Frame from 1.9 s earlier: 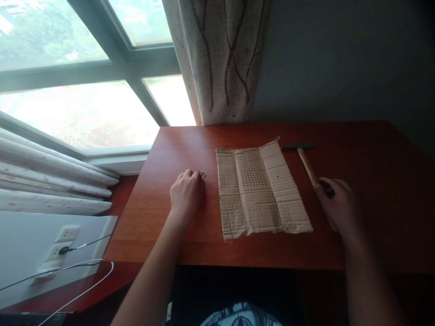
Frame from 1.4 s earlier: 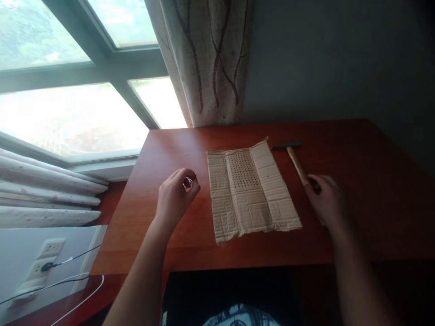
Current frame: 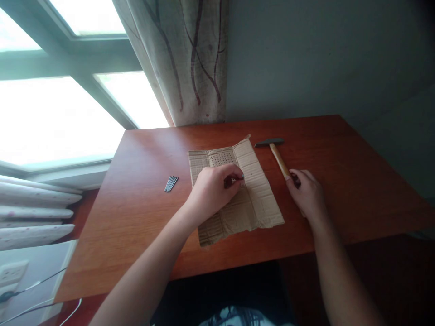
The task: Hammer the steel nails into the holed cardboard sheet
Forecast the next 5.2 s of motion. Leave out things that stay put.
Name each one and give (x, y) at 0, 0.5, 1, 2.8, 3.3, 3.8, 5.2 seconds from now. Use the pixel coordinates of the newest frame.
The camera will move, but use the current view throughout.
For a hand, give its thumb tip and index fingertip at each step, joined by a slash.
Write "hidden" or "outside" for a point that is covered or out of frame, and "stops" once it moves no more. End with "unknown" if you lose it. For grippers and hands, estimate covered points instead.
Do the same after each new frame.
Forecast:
hammer with wooden handle: (281, 163) (281, 163) (281, 164) hidden (286, 181) (292, 178) hidden
left hand: (237, 182)/(241, 182) (237, 183)/(242, 185) (239, 184)/(242, 185) (238, 185)/(243, 186) (238, 185)/(242, 186) (238, 185)/(242, 186) (238, 202)/(240, 194)

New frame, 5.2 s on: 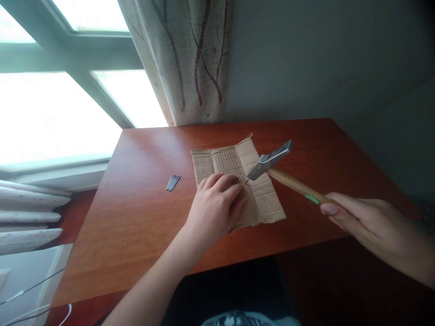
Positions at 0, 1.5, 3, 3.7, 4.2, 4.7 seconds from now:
hammer with wooden handle: hidden (355, 150) (333, 137) stops
steel nail: hidden hidden hidden hidden (181, 182) (203, 166)
left hand: (242, 199)/(244, 191) (243, 197)/(243, 190) (179, 175)/(179, 169) (177, 182)/(176, 184) (178, 184)/(176, 190) (205, 173)/(200, 166)

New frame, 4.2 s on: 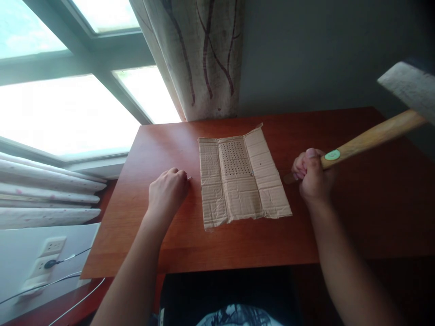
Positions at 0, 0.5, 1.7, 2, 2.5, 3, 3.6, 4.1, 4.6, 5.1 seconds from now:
hammer with wooden handle: (374, 137) (373, 136) (369, 135) (369, 135) (358, 126) (314, 159) (303, 163) (296, 171) (298, 163) (292, 172)
steel nail: (188, 178) (205, 165) (247, 167) (248, 169) (250, 171) stops
left hand: (185, 180)/(184, 186) (207, 173)/(203, 165) (242, 171)/(245, 170) (243, 172)/(245, 173) (243, 174)/(245, 174) (244, 175)/(246, 174) stops
right hand: (309, 149)/(309, 173) (309, 149)/(306, 173) (309, 149)/(306, 172) (308, 148)/(307, 171) (307, 148)/(307, 167) (333, 192)/(351, 207) (325, 195)/(343, 205) (321, 200)/(342, 209) (318, 197)/(343, 209) (315, 201)/(338, 212)

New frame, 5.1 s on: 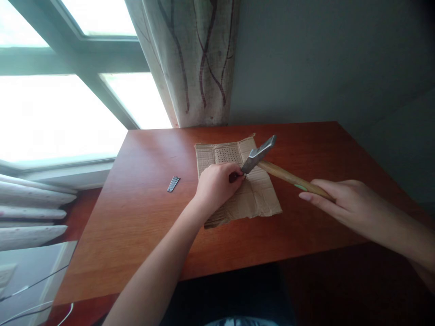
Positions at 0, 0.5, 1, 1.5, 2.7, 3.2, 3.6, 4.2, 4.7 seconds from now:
hammer with wooden handle: (281, 174) (280, 175) (284, 174) (276, 177) hidden (330, 133) (331, 130) (328, 135) (333, 135)
left hand: (239, 178)/(240, 180) (239, 179)/(240, 180) (239, 181)/(238, 176) (238, 181)/(238, 178) (238, 181)/(237, 177) (238, 181)/(237, 176) (238, 180)/(238, 176) (171, 182)/(171, 184) (177, 184)/(176, 186)

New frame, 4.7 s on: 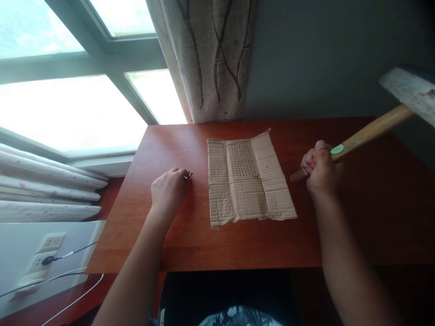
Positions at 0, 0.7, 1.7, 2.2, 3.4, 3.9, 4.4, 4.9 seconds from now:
hammer with wooden handle: (370, 131) (371, 134) (371, 134) (371, 134) (337, 133) (304, 165) (300, 167) (293, 170)
steel nail: hidden (195, 177) (252, 167) (253, 167) (254, 170) (252, 172) stops
left hand: (188, 178)/(188, 179) (192, 181)/(192, 183) (247, 171)/(247, 170) (247, 171)/(248, 170) (247, 174)/(249, 174) stops
right hand: (319, 142)/(320, 165) (320, 142)/(320, 166) (324, 140)/(321, 165) (323, 141)/(320, 165) (316, 155)/(321, 167) (322, 191)/(344, 203) (316, 192)/(342, 206) (313, 195)/(339, 209)

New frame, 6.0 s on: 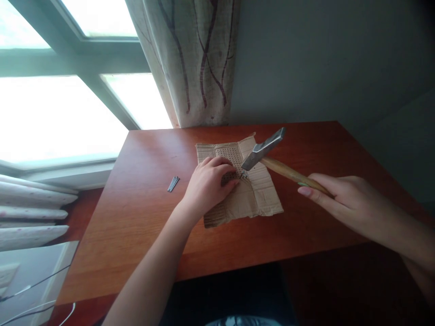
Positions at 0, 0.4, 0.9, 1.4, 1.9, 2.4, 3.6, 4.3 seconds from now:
hammer with wooden handle: (282, 169) (278, 173) (271, 174) (271, 175) (273, 175) (274, 176) (276, 176) hidden
left hand: (235, 180)/(236, 174) (236, 180)/(236, 174) (235, 180)/(236, 175) (235, 180)/(235, 176) (235, 180)/(236, 175) (235, 180)/(236, 175) (235, 180)/(236, 174) (229, 171)/(232, 168)
right hand: (297, 190)/(319, 202) (292, 192)/(312, 202) (288, 192)/(308, 202) (287, 193)/(307, 203) (289, 193)/(309, 203) (291, 195)/(310, 204) (293, 195)/(312, 205) unknown

